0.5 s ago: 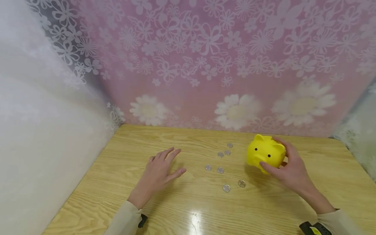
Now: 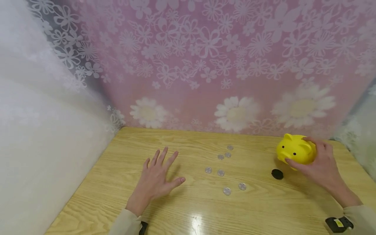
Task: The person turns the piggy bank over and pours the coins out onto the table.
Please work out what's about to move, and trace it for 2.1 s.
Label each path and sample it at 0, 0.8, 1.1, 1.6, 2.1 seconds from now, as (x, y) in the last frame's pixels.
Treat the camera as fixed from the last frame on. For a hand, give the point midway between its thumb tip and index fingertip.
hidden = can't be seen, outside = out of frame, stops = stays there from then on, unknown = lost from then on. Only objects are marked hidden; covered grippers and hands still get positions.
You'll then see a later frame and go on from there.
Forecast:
yellow piggy bank: (296, 151) (298, 145) (302, 143) stops
right hand: (298, 150) (304, 145) (311, 144) (310, 148) (273, 175)

